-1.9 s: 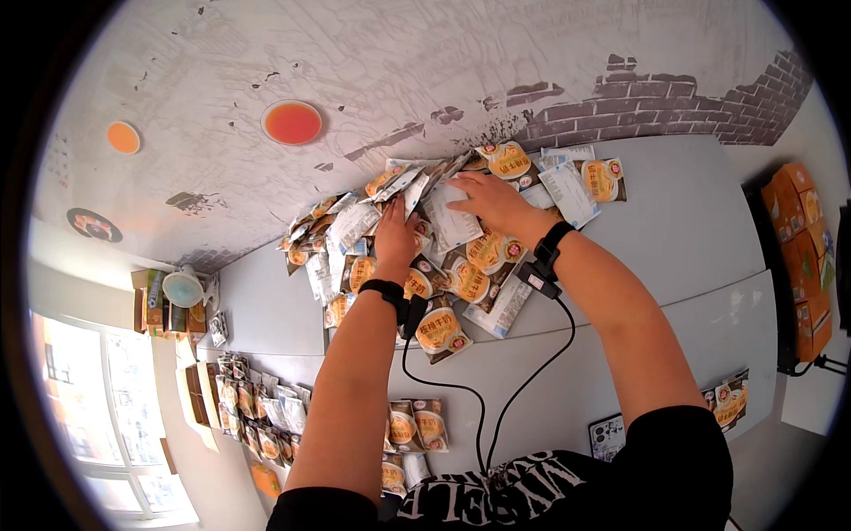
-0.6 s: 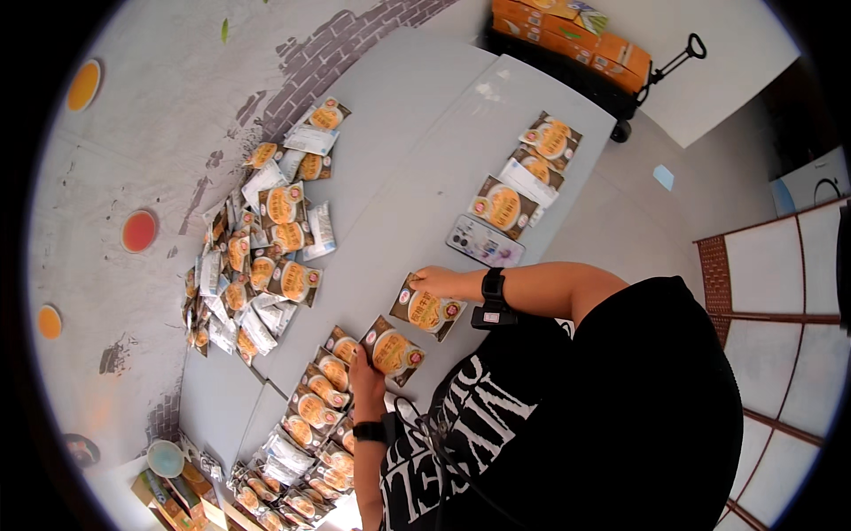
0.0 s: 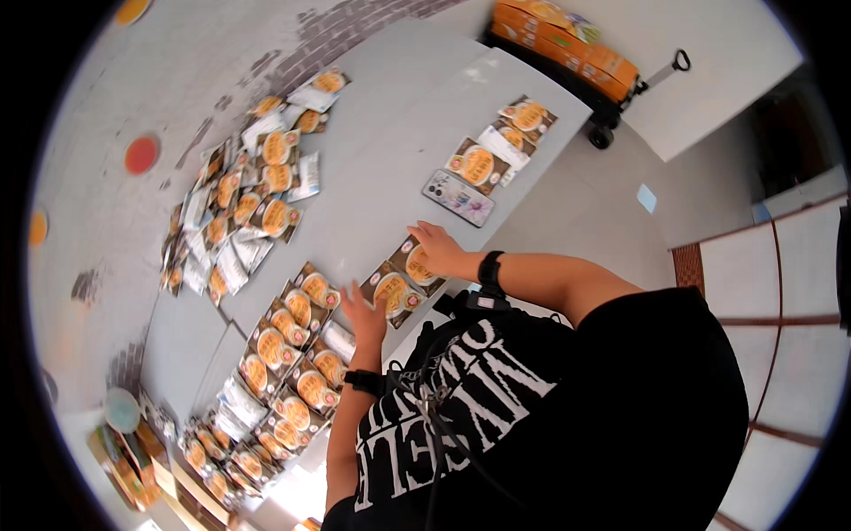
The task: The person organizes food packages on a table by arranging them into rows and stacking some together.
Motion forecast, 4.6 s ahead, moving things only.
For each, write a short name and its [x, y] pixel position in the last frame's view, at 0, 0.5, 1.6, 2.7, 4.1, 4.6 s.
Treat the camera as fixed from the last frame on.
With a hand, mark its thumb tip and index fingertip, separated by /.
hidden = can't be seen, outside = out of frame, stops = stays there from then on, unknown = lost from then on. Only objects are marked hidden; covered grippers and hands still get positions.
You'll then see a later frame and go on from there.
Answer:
brown and orange food packet: hidden hidden [268, 223] [302, 231] [355, 338] [356, 338]
brown and orange food packet: [277, 147] [277, 147] [275, 151] [341, 176] [380, 306] [381, 310]
left hand: [385, 297]/[354, 282] [416, 297]/[385, 271] [281, 194]/[287, 197] [293, 243]/[296, 241] [380, 333]/[349, 317] [332, 306]/[319, 298]
right hand: [417, 260]/[411, 232] [426, 286]/[404, 256] [292, 144]/[288, 135] [360, 174]/[355, 178] [412, 303]/[402, 291] [364, 215]/[363, 218]

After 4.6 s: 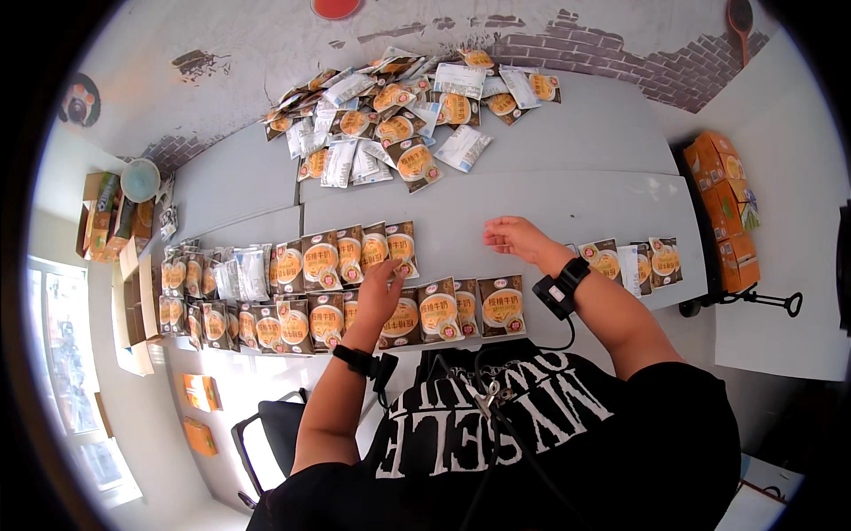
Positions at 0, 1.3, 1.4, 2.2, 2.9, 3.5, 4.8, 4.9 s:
brown and orange food packet: [414, 162] [413, 182] [412, 186] [381, 317] stops
brown and orange food packet: [463, 147] [450, 161] [451, 162] [426, 309] [432, 315] [430, 307] stops
brown and orange food packet: hidden hidden hidden hidden [353, 124] [353, 124] [344, 141] [341, 149]
brown and orange food packet: [395, 129] [395, 129] [395, 129] [395, 129] [395, 129] [395, 129] [402, 133] [412, 135]
left hand: [402, 275]/[397, 259] [404, 194]/[404, 193] [402, 197]/[403, 196] [379, 329]/[378, 319] [445, 329]/[445, 294] [392, 224]/[395, 218] [317, 147]/[323, 146] [313, 153]/[321, 148]
right hand: [490, 228]/[486, 228] [468, 171]/[469, 165] [469, 172]/[470, 169] [442, 313]/[442, 311] [457, 317]/[466, 322] [471, 182]/[464, 188] [416, 132]/[413, 135] [427, 135]/[423, 136]

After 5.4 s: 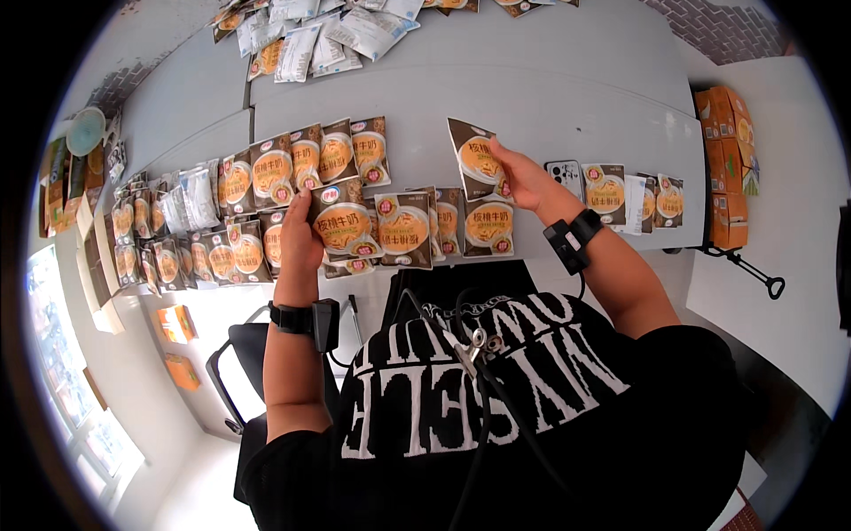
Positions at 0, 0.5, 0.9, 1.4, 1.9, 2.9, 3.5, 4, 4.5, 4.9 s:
brown and orange food packet: [343, 223] [361, 247] [385, 267] [388, 291] [381, 243] [384, 237] stops
brown and orange food packet: [479, 159] [468, 214] [475, 216] stops
brown and orange food packet: hidden hidden hidden [366, 33] [366, 33] [366, 33] [366, 41] [316, 130] [338, 233] [348, 233]
brown and orange food packet: hidden hidden hidden outside outside outside [398, 7] [428, 80] [442, 218] [446, 220]
left hand: [301, 192]/[312, 183] [322, 212]/[335, 212] [357, 224]/[373, 233] [370, 246]/[368, 248] [362, 237]/[352, 236] [362, 76]/[366, 82] [358, 57]/[363, 62] [306, 156]/[310, 165] [351, 268]/[345, 266] [354, 246]/[336, 215]
right hand: [489, 145]/[470, 152] [474, 226]/[487, 196] [425, 238]/[422, 220] [402, 250]/[399, 255] [389, 205]/[390, 207] [423, 21]/[422, 27] [404, 24]/[407, 31] [459, 78]/[463, 83] [466, 249]/[467, 242] [449, 225]/[449, 182]

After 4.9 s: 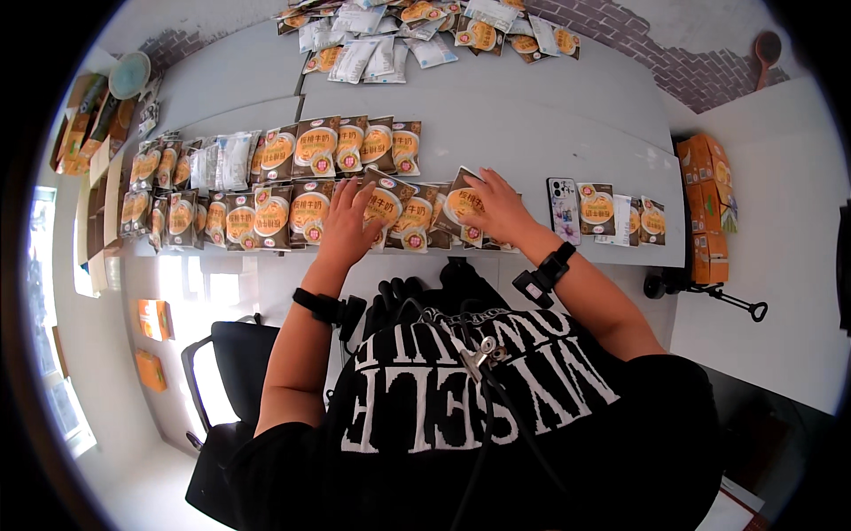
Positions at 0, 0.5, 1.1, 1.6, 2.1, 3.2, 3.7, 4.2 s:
pair of brown and orange food packets: [653, 220] [653, 220] [653, 220] [653, 220] [653, 220] [671, 220] stops
left hand: [381, 221]/[373, 186] [395, 229]/[371, 187] [403, 218]/[387, 179] [398, 216]/[383, 180] [387, 211]/[377, 175] [567, 222]/[596, 181] [586, 238]/[607, 191] [584, 239]/[571, 191]
right hand: [467, 216]/[471, 179] [470, 248]/[453, 198] [447, 243]/[447, 198] [444, 240]/[445, 197] [450, 224]/[455, 184] [633, 223]/[638, 199] [638, 228]/[640, 206] [647, 231]/[660, 210]

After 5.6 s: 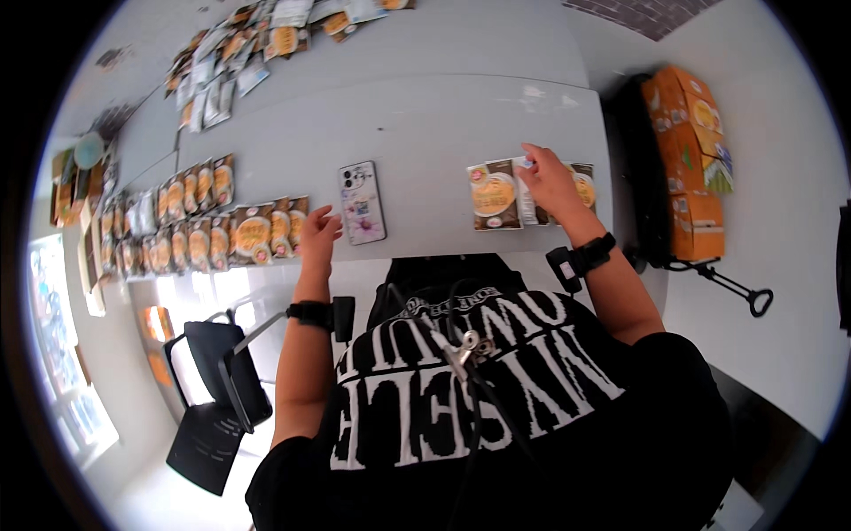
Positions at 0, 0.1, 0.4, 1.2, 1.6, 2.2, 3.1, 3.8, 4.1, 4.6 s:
stack of three food packets: [512, 192] [513, 192] [511, 191] [463, 193] [461, 190] [466, 191] [456, 194] [476, 191] [486, 192] [391, 150]
left hand: [337, 217]/[332, 208] [353, 215]/[350, 208] [439, 209]/[437, 198] [461, 196]/[459, 189] [470, 199]/[455, 176] [469, 192]/[455, 178] [418, 209]/[429, 187] [474, 223]/[462, 172] [485, 212]/[462, 172] [401, 177]/[373, 130]
right hand: [520, 170]/[525, 149] [530, 177]/[537, 157] [544, 193]/[557, 178] [481, 208]/[480, 187] [476, 198]/[483, 177] [482, 193]/[488, 177] [511, 211]/[505, 187] [481, 204]/[492, 176] [491, 197]/[494, 180] [403, 140]/[393, 135]

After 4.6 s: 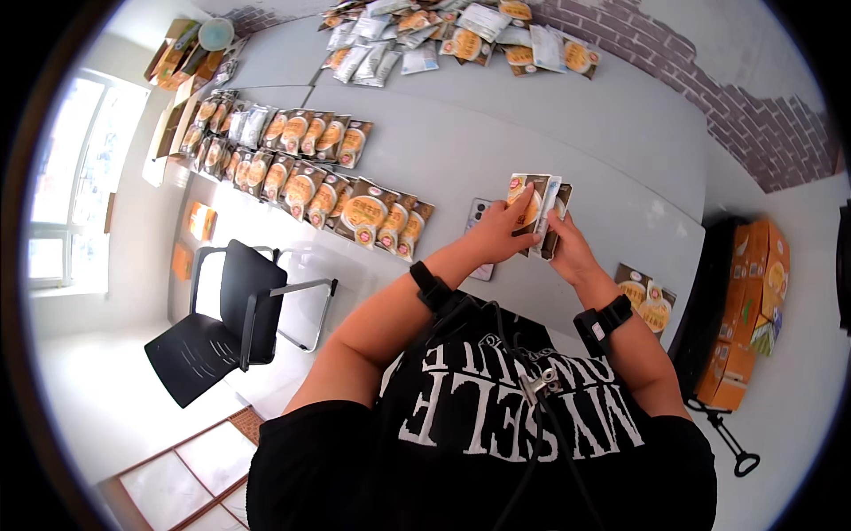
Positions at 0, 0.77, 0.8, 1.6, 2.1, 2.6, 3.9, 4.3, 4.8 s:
stack of three food packets: [539, 212] [383, 137] [381, 136] [374, 143] stops
pair of brown and orange food packets: [644, 300] [644, 300] [644, 300] [644, 300] [630, 299] [631, 301] [546, 206] [436, 156] [422, 155]
left hand: [535, 239]/[529, 184] [388, 165]/[385, 128] [386, 165]/[383, 128] [419, 160]/[424, 125] [603, 279]/[594, 277] [620, 290]/[613, 286] [538, 202]/[525, 176] [433, 151]/[416, 134] [428, 171]/[418, 139]
right hand: [553, 209]/[541, 197] [407, 140]/[391, 140] [406, 140]/[391, 140] [578, 176]/[574, 175] [654, 317]/[666, 318] [651, 315]/[656, 307] [555, 199]/[542, 199] [441, 150]/[433, 154] [447, 154]/[442, 163]

